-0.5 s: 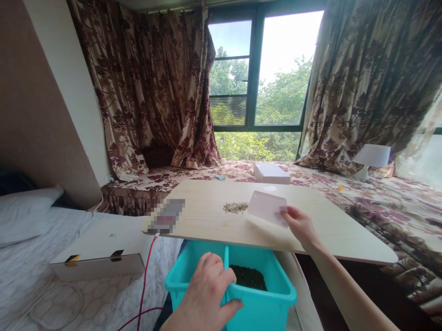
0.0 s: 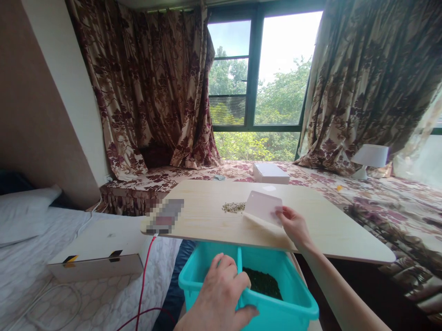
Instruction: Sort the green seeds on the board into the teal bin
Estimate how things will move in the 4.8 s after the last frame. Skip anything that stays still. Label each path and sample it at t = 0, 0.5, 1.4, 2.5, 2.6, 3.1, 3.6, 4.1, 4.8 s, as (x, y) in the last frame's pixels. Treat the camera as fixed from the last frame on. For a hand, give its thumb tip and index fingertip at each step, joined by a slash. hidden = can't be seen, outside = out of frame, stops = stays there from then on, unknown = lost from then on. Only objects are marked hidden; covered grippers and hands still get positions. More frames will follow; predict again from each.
teal two-compartment plastic bin: (245, 286) (249, 288) (248, 288) (255, 286) (255, 286) (248, 286) (222, 281) stops
white plastic scraper card: (263, 208) (253, 212) (246, 213) (261, 213) (256, 215) (253, 212) (267, 202) (266, 209) (269, 211)
left hand: (257, 315)/(247, 291) (259, 315)/(249, 293) (255, 320)/(248, 294) (258, 315)/(252, 293) (261, 312)/(254, 292) (253, 312)/(246, 293) (224, 300)/(225, 287) stops
right hand: (274, 209)/(273, 208) (265, 212)/(264, 212) (259, 212)/(256, 213) (270, 214)/(270, 214) (267, 216)/(266, 215) (267, 216)/(264, 215) (275, 201)/(275, 203) (276, 210)/(275, 211) (281, 212)/(279, 212)

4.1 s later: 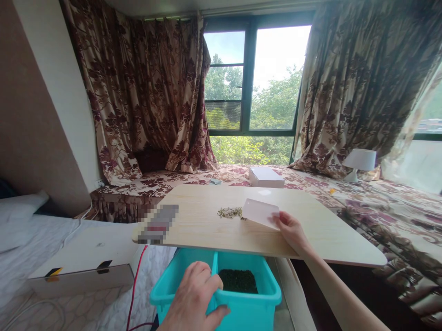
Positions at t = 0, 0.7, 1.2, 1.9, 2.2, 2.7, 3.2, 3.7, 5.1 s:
teal two-compartment plastic bin: (216, 288) (217, 291) (219, 294) (218, 294) (217, 290) (217, 288) (216, 289) (217, 290) (230, 299)
white plastic scraper card: (261, 214) (264, 216) (267, 217) (265, 218) (263, 217) (264, 218) (263, 215) (262, 216) (270, 217)
left hand: (219, 308)/(220, 294) (220, 309)/(221, 296) (223, 312)/(223, 301) (222, 312)/(223, 301) (220, 311)/(222, 299) (220, 313)/(221, 299) (220, 313)/(221, 299) (219, 312)/(222, 299) (234, 318)/(233, 307)
right hand: (271, 215)/(271, 216) (276, 217)/(274, 217) (279, 218)/(278, 216) (279, 218)/(277, 216) (276, 216)/(274, 215) (277, 218)/(275, 216) (278, 216)/(274, 215) (275, 216)/(272, 215) (284, 217)/(281, 214)

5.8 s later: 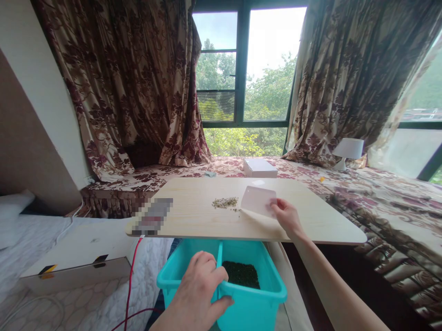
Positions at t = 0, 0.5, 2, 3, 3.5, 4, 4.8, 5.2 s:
teal two-compartment plastic bin: (222, 280) (222, 281) (222, 280) (219, 280) (218, 279) (214, 279) (206, 277) (232, 281)
white plastic scraper card: (259, 201) (258, 203) (257, 205) (258, 208) (254, 205) (253, 207) (245, 221) (262, 205)
left hand: (227, 298)/(226, 288) (227, 300)/(225, 288) (228, 299)/(226, 287) (225, 297)/(223, 288) (225, 296)/(222, 285) (219, 294)/(219, 283) (212, 290)/(211, 281) (241, 301)/(234, 285)
right hand: (271, 203)/(268, 200) (271, 205)/(267, 201) (270, 206)/(266, 203) (270, 207)/(268, 205) (267, 204)/(264, 203) (264, 206)/(263, 206) (261, 214)/(258, 214) (275, 207)/(273, 204)

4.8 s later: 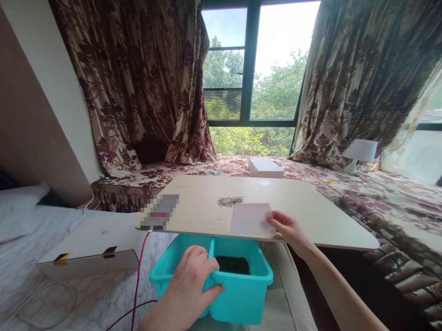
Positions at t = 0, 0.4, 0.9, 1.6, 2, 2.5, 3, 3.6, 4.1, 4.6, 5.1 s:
teal two-compartment plastic bin: (212, 274) (238, 280) (249, 282) (248, 280) (245, 280) (217, 274) (215, 272) (212, 272) (211, 271) (208, 271) (207, 270)
white plastic scraper card: (251, 221) (268, 206) (261, 209) (255, 208) (242, 217) (260, 202) (259, 205) (259, 205) (257, 209) (252, 209) (248, 207)
left hand: (218, 287)/(217, 278) (246, 300)/(240, 283) (258, 300)/(251, 285) (258, 300)/(250, 284) (253, 298)/(247, 284) (224, 287)/(223, 279) (221, 284)/(221, 276) (219, 285)/(218, 276) (216, 285)/(216, 274) (215, 283)/(214, 274) (213, 282)/(212, 273)
right hand: (268, 215)/(265, 214) (282, 207)/(279, 204) (274, 211)/(271, 208) (267, 208)/(266, 208) (259, 215)/(256, 215) (271, 202)/(269, 202) (272, 205)/(270, 205) (270, 205)/(269, 205) (270, 207)/(267, 206) (266, 209)/(263, 207) (260, 206)/(258, 206)

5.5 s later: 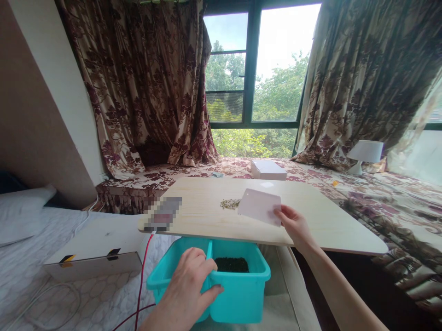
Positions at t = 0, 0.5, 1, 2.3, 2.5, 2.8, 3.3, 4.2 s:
teal two-compartment plastic bin: (210, 274) (211, 276) (210, 275) (206, 274) (204, 274) (219, 279) (218, 279) (209, 275)
white plastic scraper card: (260, 206) (262, 207) (260, 208) (248, 210) (247, 210) (262, 203) (258, 205) (254, 211)
left hand: (216, 287)/(216, 277) (217, 289)/(217, 279) (217, 289)/(217, 278) (213, 284)/(212, 275) (213, 285)/(212, 276) (225, 295)/(223, 283) (224, 297)/(222, 283) (216, 287)/(216, 277)
right hand: (272, 209)/(269, 208) (274, 207)/(272, 206) (270, 207)/(269, 207) (259, 209)/(257, 209) (262, 210)/(260, 209) (272, 203)/(272, 202) (268, 205)/(267, 204) (267, 210)/(264, 209)

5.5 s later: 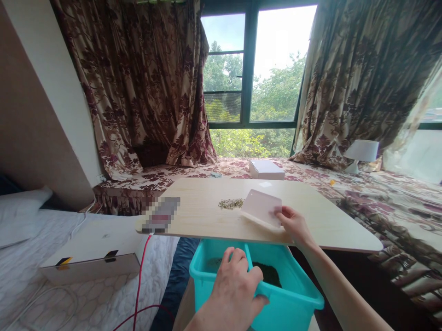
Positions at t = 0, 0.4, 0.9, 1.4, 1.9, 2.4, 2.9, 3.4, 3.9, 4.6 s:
teal two-compartment plastic bin: (253, 284) (257, 285) (263, 286) (263, 286) (263, 286) (231, 281) (217, 277) (216, 278) stops
white plastic scraper card: (262, 209) (258, 214) (264, 207) (259, 205) (246, 220) (261, 200) (258, 204) (267, 205) (267, 212) (265, 210)
left hand: (266, 301)/(258, 285) (268, 311)/(260, 292) (274, 312)/(264, 292) (275, 313)/(263, 291) (274, 312)/(264, 292) (241, 299)/(236, 287) (223, 291)/(222, 281) (222, 292)/(222, 283) (222, 287)/(222, 278) (223, 286)/(221, 276)
right hand: (275, 211)/(272, 209) (270, 216)/(269, 215) (275, 210)/(274, 210) (269, 207)/(268, 207) (259, 220)/(257, 219) (272, 201)/(271, 200) (270, 204)/(268, 203) (281, 207)/(277, 204) (283, 211)/(278, 209) (282, 212)/(278, 210)

